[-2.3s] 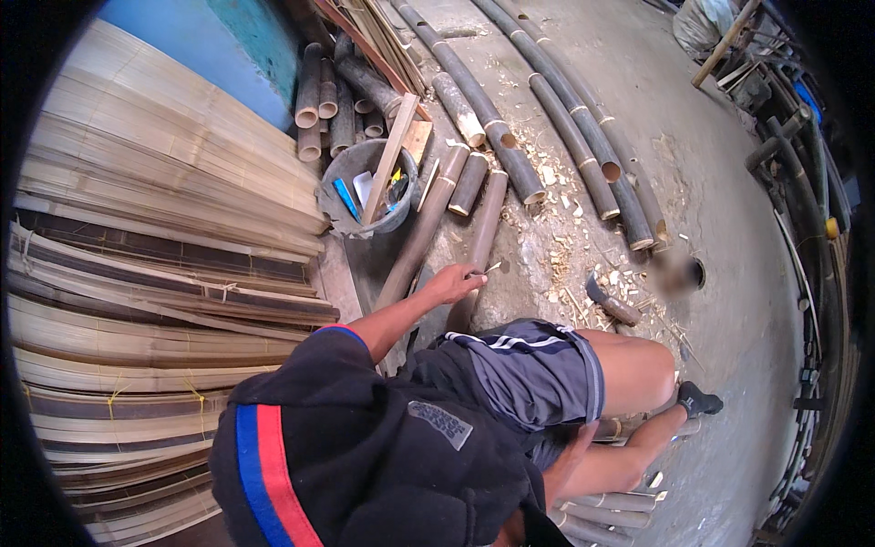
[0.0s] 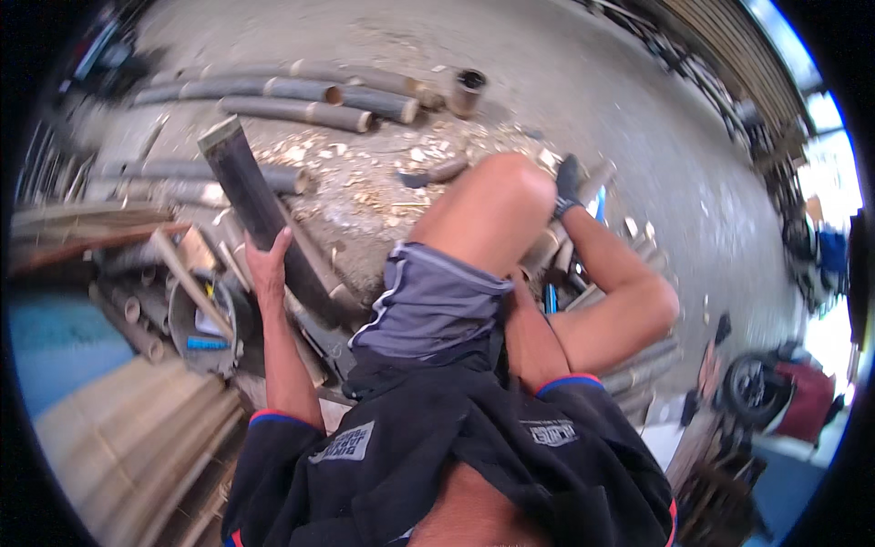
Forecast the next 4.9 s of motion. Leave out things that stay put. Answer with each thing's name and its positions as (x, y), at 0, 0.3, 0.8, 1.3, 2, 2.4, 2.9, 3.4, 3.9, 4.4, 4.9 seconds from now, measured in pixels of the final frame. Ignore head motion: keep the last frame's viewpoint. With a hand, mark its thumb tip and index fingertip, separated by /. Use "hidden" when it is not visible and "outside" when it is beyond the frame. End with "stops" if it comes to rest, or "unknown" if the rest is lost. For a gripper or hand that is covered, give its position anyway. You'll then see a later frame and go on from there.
dark bamboo tube: (271, 226) (342, 207) (436, 183) (444, 203) (442, 205) (435, 206) (442, 202) (450, 105) (439, 21) (509, 123) (598, 146)
short notched bamboo block: (543, 249) (500, 201) (500, 195) (508, 195) stops
light brown bamboo tube: hidden (575, 212) (575, 212) (575, 212) (575, 212) (559, 216) (592, 230) (616, 290) (634, 350) hidden hidden
left hand: (288, 229)/(269, 218) (360, 228)/(336, 203) (433, 206)/(437, 166) (427, 223)/(429, 185) (422, 226)/(419, 190) (419, 226)/(416, 189) (424, 224)/(416, 194) (461, 131)/(437, 109) outside (487, 81)/(488, 92) (541, 195)/(519, 162)
right hand: (505, 231)/(526, 223) (476, 239)/(506, 232) (478, 234)/(513, 222) (485, 231)/(513, 222) (676, 283)/(679, 282) (610, 313)/(614, 318) (586, 287)/(594, 295) (607, 356)/(614, 367) (577, 380)/(594, 389) (671, 342)/(683, 337) (583, 133)/(596, 130)

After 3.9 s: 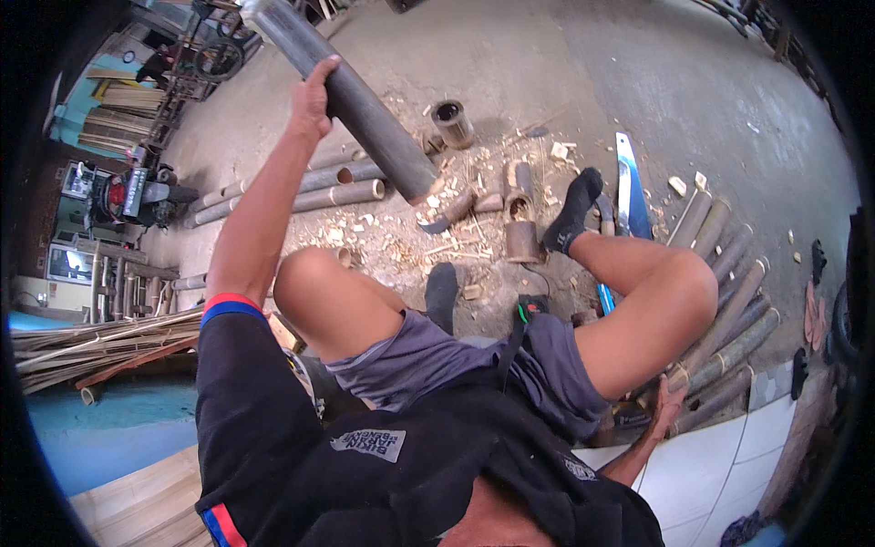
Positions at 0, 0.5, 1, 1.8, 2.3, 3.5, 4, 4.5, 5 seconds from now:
dark bamboo tube: (353, 103) (475, 148) (536, 135) (449, 215) (471, 220) (491, 228) stops
short notched bamboo block: (520, 212) (520, 212) (519, 209) (518, 204) (510, 191) (482, 181) stops
green and black tape measure: (530, 309) (530, 309) (530, 309) (530, 309) (530, 309) (524, 301) (499, 224) (495, 242) (466, 229)
left hand: (340, 61)/(343, 69) (428, 124)/(445, 129) (519, 208)/(487, 185) (435, 203)/(442, 205) (465, 221)/(451, 228) (467, 249)/(466, 214) (501, 219)/(497, 209) (509, 243)/(511, 230) (480, 237)/(487, 220)
right hand: (665, 379)/(688, 383) (729, 319)/(747, 305) (496, 135)/(527, 116) (516, 259)/(546, 234) (521, 257)/(548, 230) (514, 303)/(534, 285) (513, 218)/(512, 218) (515, 240)/(515, 248) (579, 192)/(583, 200)

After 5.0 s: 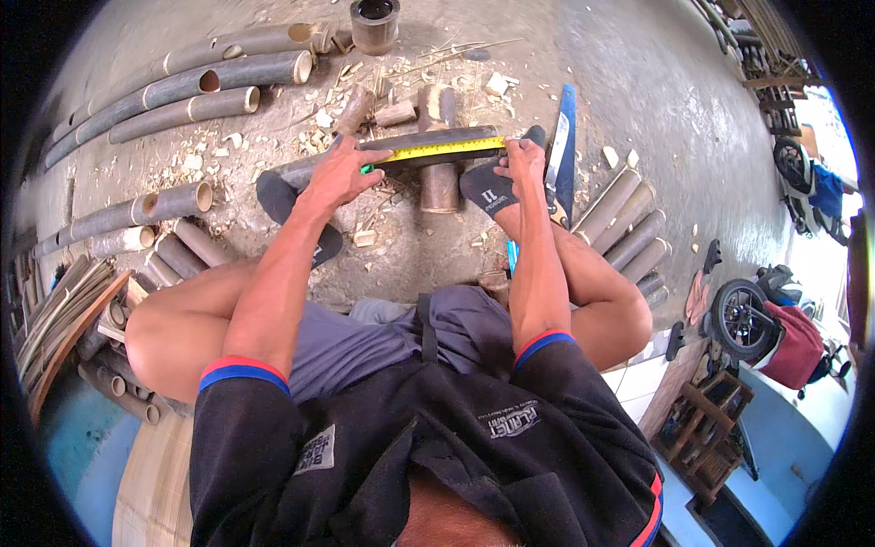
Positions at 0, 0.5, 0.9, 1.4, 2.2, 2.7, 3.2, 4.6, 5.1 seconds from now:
green and black tape measure: (364, 167) (331, 173) (334, 172) (332, 173) (322, 181) (322, 179) (331, 188) (318, 171) (332, 196)
curved knife with thick wooden handle: (351, 114) (351, 114) (351, 114) (345, 128) (378, 200) (364, 213) (373, 214) (465, 179) (465, 183)
left hand: (380, 179)/(390, 155) (345, 186)/(352, 160) (344, 184)/(351, 161) (347, 186)/(354, 162) (338, 192)/(341, 167) (337, 187)/(342, 163) (345, 199)/(345, 178) (326, 184)/(331, 161) (338, 207)/(343, 189)
right hand: (508, 139)/(507, 145) (546, 139)/(553, 144) (541, 159)/(554, 166) (358, 124)/(343, 113) (372, 172)/(372, 174) (353, 183)/(365, 192) (358, 190)/(366, 190) (453, 160)/(461, 174) (453, 160)/(463, 174)

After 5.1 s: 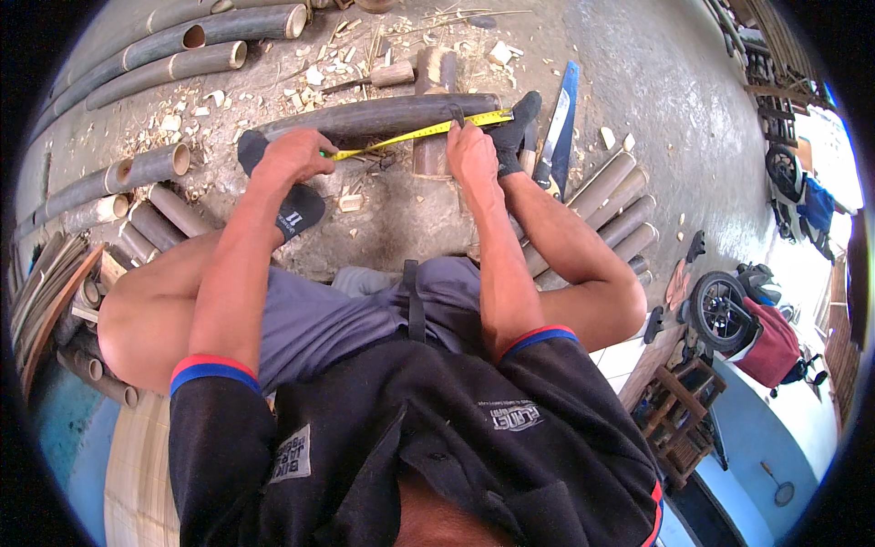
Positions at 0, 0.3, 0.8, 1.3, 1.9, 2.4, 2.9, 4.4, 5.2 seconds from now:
dark bamboo tube: (380, 116) (380, 116) (380, 116) (380, 116) (380, 116) (389, 73) (358, 87) (394, 116) (400, 104)
green and black tape measure: (320, 157) (336, 171) (270, 123) (217, 137) (230, 124) stops
curved knife with thick wooden handle: (462, 150) (471, 195) (408, 231) (391, 218) (399, 213) (410, 220) stops
left hand: (325, 170)/(331, 151) (346, 180)/(350, 161) (273, 87)/(286, 97) (193, 117)/(202, 134) (283, 96)/(253, 83) (388, 99)/(376, 57) (339, 71)/(347, 74) (374, 140)/(385, 94) (364, 125)/(364, 81)
right hand: (451, 126)/(459, 141) (461, 152)/(466, 164) (394, 219)/(406, 217) (382, 225)/(393, 208) (389, 207)/(402, 193) (420, 171)/(449, 154) (413, 169)/(455, 144) (411, 164)/(442, 145) (571, 302)/(574, 308)

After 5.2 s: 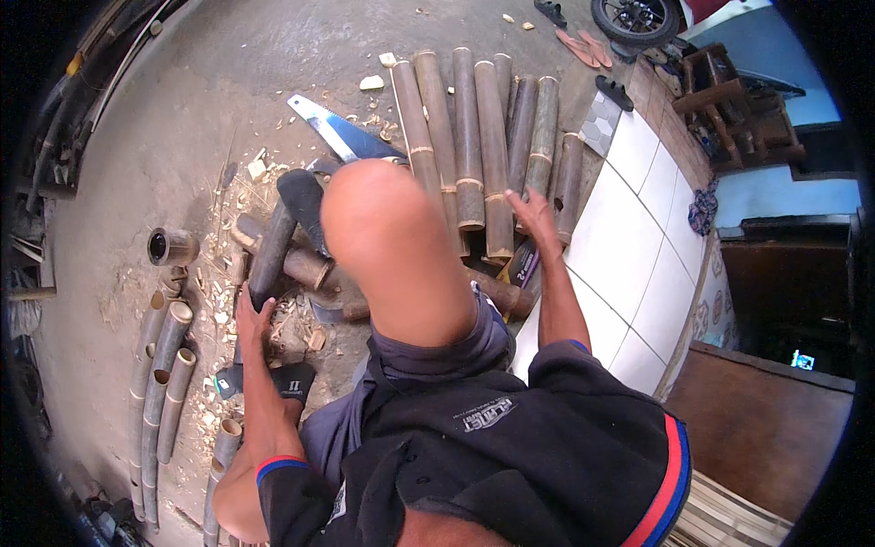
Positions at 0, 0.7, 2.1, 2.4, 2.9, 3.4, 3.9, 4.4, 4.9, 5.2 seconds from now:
curved knife with thick wooden handle: (342, 312) (342, 312) (342, 312) (342, 312) (340, 303) (311, 278) (331, 280) (331, 285) (290, 308) (319, 304)
light brown bamboo tube: (494, 157) (521, 156) (163, 209) (135, 233) (121, 273) (112, 301) (140, 285) (146, 284) (142, 297) (138, 305)
left hand: (271, 299)/(244, 282) (240, 321)/(234, 318) (175, 251)/(137, 248) (192, 252)/(170, 248) (169, 267)/(151, 278) (151, 284)/(141, 286) (185, 256)/(179, 259) (193, 252)/(185, 256) (195, 250)/(184, 257) (197, 243)/(185, 249)
right hand: (508, 193)/(525, 188) (502, 211)/(528, 200) (284, 85)/(243, 44) (334, 295)/(336, 271) (354, 312)/(352, 293) (309, 291)/(307, 284) (322, 274)/(325, 280) (319, 283)/(333, 291) (282, 304)/(291, 298) (315, 304)/(324, 297)

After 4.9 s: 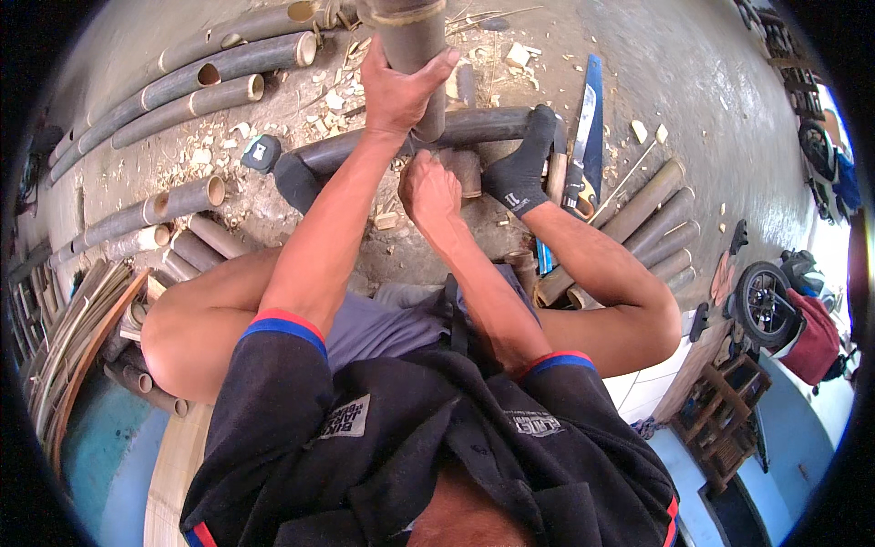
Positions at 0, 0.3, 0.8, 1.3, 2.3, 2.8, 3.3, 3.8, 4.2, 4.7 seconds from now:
curved knife with thick wooden handle: (417, 185) (426, 204) (439, 253) (572, 248) outside outside (506, 151) (496, 169) (499, 125) (496, 116)
light brown bamboo tube: (410, 25) (381, 23) (236, 127) (226, 124) stops
worn brown bamboo mallet: hidden hidden hidden hidden hidden hidden (747, 410) (668, 265) (623, 214) (634, 185)
left hand: (458, 56)/(423, 36) (466, 53)/(432, 31) (238, 105)/(238, 123) (593, 218)/(579, 205) outside outside (516, 139)/(499, 105) (524, 174)/(517, 140) (528, 139)/(515, 114) (522, 131)/(506, 109)
right hand: (411, 170)/(421, 174) (424, 197)/(435, 200) (427, 251)/(443, 240) (582, 233)/(587, 200) (560, 288)/(570, 285) (565, 288)/(582, 282) (708, 342)/(704, 284) (659, 310)/(610, 273) (588, 276)/(591, 250) (580, 246)/(616, 218)

